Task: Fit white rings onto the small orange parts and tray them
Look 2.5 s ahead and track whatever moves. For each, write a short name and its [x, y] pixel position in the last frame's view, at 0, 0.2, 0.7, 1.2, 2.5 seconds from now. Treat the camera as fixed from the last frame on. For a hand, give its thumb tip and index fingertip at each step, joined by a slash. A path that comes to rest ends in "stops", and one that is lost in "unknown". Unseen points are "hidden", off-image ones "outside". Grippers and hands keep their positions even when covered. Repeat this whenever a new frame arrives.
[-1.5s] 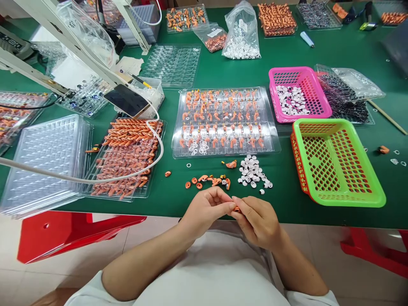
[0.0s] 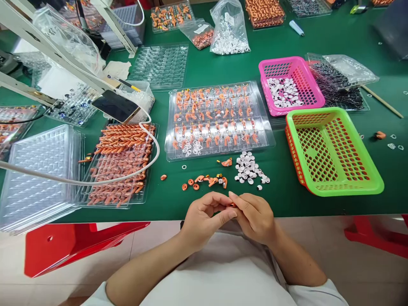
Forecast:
left hand: [236, 213]/[232, 204] [234, 208]/[230, 203] [232, 199]/[227, 201] [234, 198]/[226, 200] [242, 220]/[238, 188]

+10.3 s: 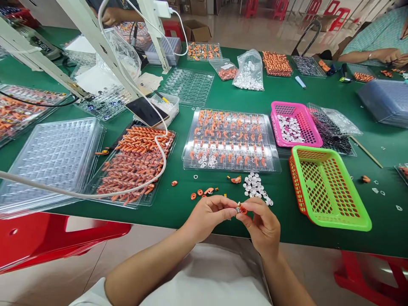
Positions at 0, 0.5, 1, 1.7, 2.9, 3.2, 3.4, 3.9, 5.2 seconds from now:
curved orange part with yellow tab: [244, 209] [234, 203] stops
curved orange part with yellow tab: [237, 208] [238, 211] [239, 213] [238, 209] [241, 224] [244, 229] [245, 227] [245, 229] [263, 237]
small white ring: hidden hidden hidden hidden [237, 220] [236, 215] [219, 189] hidden hidden
left hand: [238, 212]/[238, 209] [236, 216]/[243, 217] [234, 211]/[238, 214] [234, 210]/[240, 210] [233, 217]/[234, 225] [230, 211]/[230, 218] [217, 174]/[218, 177] [212, 148]/[215, 149] [259, 203]/[255, 204]
right hand: [241, 215]/[242, 209] [245, 228]/[243, 207] [243, 218]/[240, 211] [241, 214]/[239, 213] [243, 220]/[242, 226] [245, 223]/[245, 230] [246, 221]/[246, 228] [248, 224]/[247, 232] [265, 230]/[266, 237]

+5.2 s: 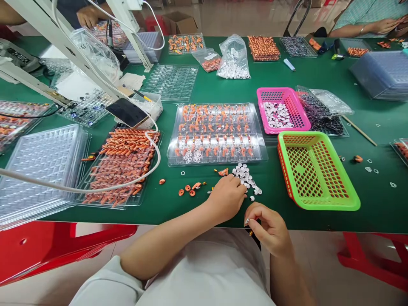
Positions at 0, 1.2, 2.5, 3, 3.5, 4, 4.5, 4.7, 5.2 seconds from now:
curved orange part with yellow tab: [249, 225] [225, 216] [227, 207] [227, 207] [226, 212] [229, 208] [226, 204] [225, 206] [225, 209]
left hand: [246, 193]/[243, 194] [223, 203]/[227, 197] [225, 207]/[225, 205] [225, 206]/[226, 205] [223, 210]/[226, 211] [227, 208]/[230, 204] [224, 205]/[229, 203] [223, 205]/[229, 203] [222, 207]/[228, 207]
right hand: [250, 219]/[251, 226] [229, 219]/[221, 219] [230, 204]/[230, 211] [230, 205]/[229, 212] [228, 210]/[228, 215] [232, 206]/[233, 213] [231, 202]/[228, 204] [231, 203]/[227, 204] [229, 204]/[227, 209]

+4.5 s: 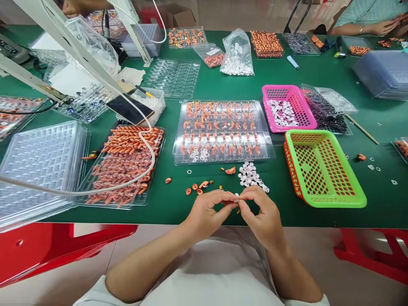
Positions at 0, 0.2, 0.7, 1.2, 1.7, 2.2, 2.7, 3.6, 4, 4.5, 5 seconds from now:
curved orange part with yellow tab: [238, 203] [237, 205] [236, 208] [235, 206] [238, 215] [242, 216] [237, 214] [234, 213] [240, 210] [237, 209] [235, 209]
oval orange cap: [195, 186] [195, 186] [195, 186] [195, 186] [195, 186] hidden hidden [223, 198] [231, 202] stops
left hand: [235, 204]/[240, 201] [234, 204]/[241, 202] [233, 206]/[239, 206] [233, 199]/[235, 199] [237, 211]/[239, 208] [194, 189]/[197, 185] [197, 185]/[199, 187] [231, 202]/[234, 196] [230, 206]/[237, 198] [231, 209]/[238, 200] [230, 207]/[236, 202]
right hand: [243, 201]/[240, 203] [242, 202]/[239, 203] [240, 203]/[239, 208] [241, 203]/[235, 201] [241, 214]/[236, 210] [245, 216]/[242, 216] [242, 215]/[236, 213] [238, 215]/[234, 212] [244, 205]/[240, 208] [237, 205]/[238, 210] [237, 204]/[238, 210]

